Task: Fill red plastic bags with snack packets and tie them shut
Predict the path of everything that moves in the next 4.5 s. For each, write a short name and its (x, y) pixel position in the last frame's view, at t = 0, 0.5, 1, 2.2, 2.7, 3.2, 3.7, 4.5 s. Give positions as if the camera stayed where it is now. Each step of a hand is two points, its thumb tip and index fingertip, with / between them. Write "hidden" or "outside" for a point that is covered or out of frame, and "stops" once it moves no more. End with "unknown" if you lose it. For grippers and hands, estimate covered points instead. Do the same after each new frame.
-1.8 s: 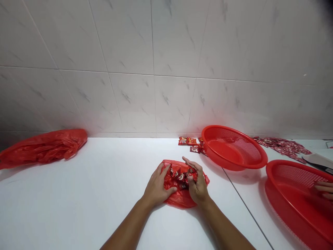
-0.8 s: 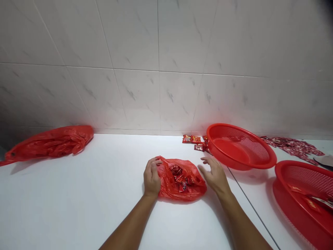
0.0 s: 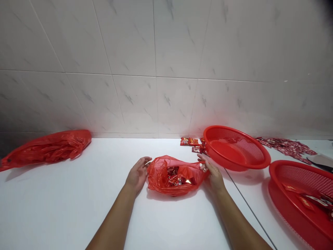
red plastic bag with snacks: (176, 177) (174, 177) (175, 177) (183, 169) (180, 185) (181, 180) (183, 174) (173, 181)
left hand: (146, 159)/(148, 160) (158, 175)/(153, 175) (150, 159)/(148, 166) (161, 139)/(160, 134) (180, 159)/(192, 151) (174, 151)/(174, 155) (178, 161)/(179, 156) (175, 158)/(177, 164)
right hand: (205, 161)/(200, 170) (189, 153)/(186, 151) (194, 150)/(190, 150) (188, 141)/(190, 131) (166, 171)/(173, 177) (177, 143)/(179, 166) (181, 143)/(181, 162) (185, 160)/(177, 153)

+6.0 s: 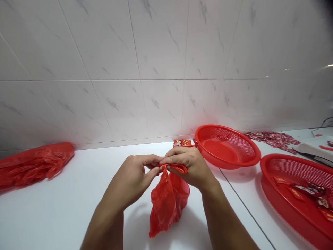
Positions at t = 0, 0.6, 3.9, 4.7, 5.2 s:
red plastic bag with snacks: (168, 199) (160, 181) hidden hidden hidden
bundle of red plastic bags: (35, 165) (35, 165) (35, 165) (35, 165) (53, 175)
left hand: (161, 166)/(169, 164) (134, 169)/(137, 172) unknown
right hand: (162, 166)/(157, 168) (189, 162)/(193, 177) (153, 176)/(158, 169) stops

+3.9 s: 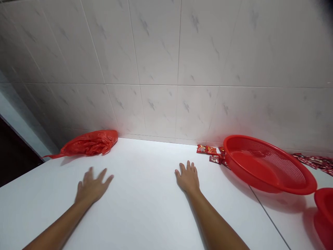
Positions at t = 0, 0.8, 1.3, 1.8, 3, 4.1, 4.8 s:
bundle of red plastic bags: (91, 144) (91, 144) (116, 148) (169, 153) (174, 151) (172, 155) (170, 154)
right hand: (177, 170)/(181, 165) (179, 168)/(180, 162) (177, 169)/(180, 163) (187, 166)/(186, 161) (180, 169)/(179, 160) (201, 156)/(197, 157) (200, 160)/(202, 158)

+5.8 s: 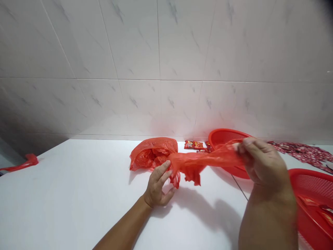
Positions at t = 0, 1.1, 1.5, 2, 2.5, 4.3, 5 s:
bundle of red plastic bags: (154, 154) (136, 150) stops
red plastic bag: (203, 162) (222, 193) (193, 200) (171, 175) (174, 174) (180, 201) (176, 200)
left hand: (172, 188)/(171, 173) (191, 189)/(190, 169) (155, 182)/(156, 191) (144, 179)/(154, 174) (140, 180)/(149, 168) unknown
right hand: (245, 139)/(245, 150) (207, 173)/(218, 189) (190, 180)/(211, 188) (173, 172)/(180, 179) (181, 185)/(177, 175) (192, 172)/(187, 181) (185, 200)/(183, 184)

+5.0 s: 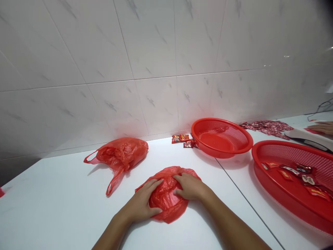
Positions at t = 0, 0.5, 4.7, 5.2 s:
left hand: (156, 212)/(163, 180) (151, 214)/(159, 181) (150, 206)/(160, 183) (152, 207)/(161, 183)
right hand: (175, 192)/(173, 178) (172, 189)/(164, 185) unknown

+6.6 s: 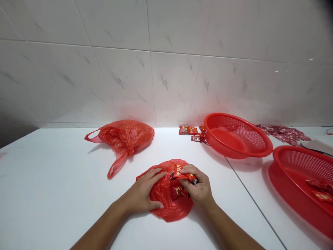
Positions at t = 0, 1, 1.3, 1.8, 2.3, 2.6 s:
handful of snack packets: (182, 181) (178, 184) (177, 184) (174, 186) stops
left hand: (158, 207)/(166, 173) (164, 205)/(165, 165) (165, 206)/(165, 164) (154, 175)/(155, 165) (148, 167)/(143, 169) (151, 168)/(148, 168)
right hand: (181, 179)/(181, 174) (187, 171)/(181, 163) (183, 173)/(177, 164) (176, 178)/(172, 162) (197, 180)/(202, 168) (195, 169)/(197, 175)

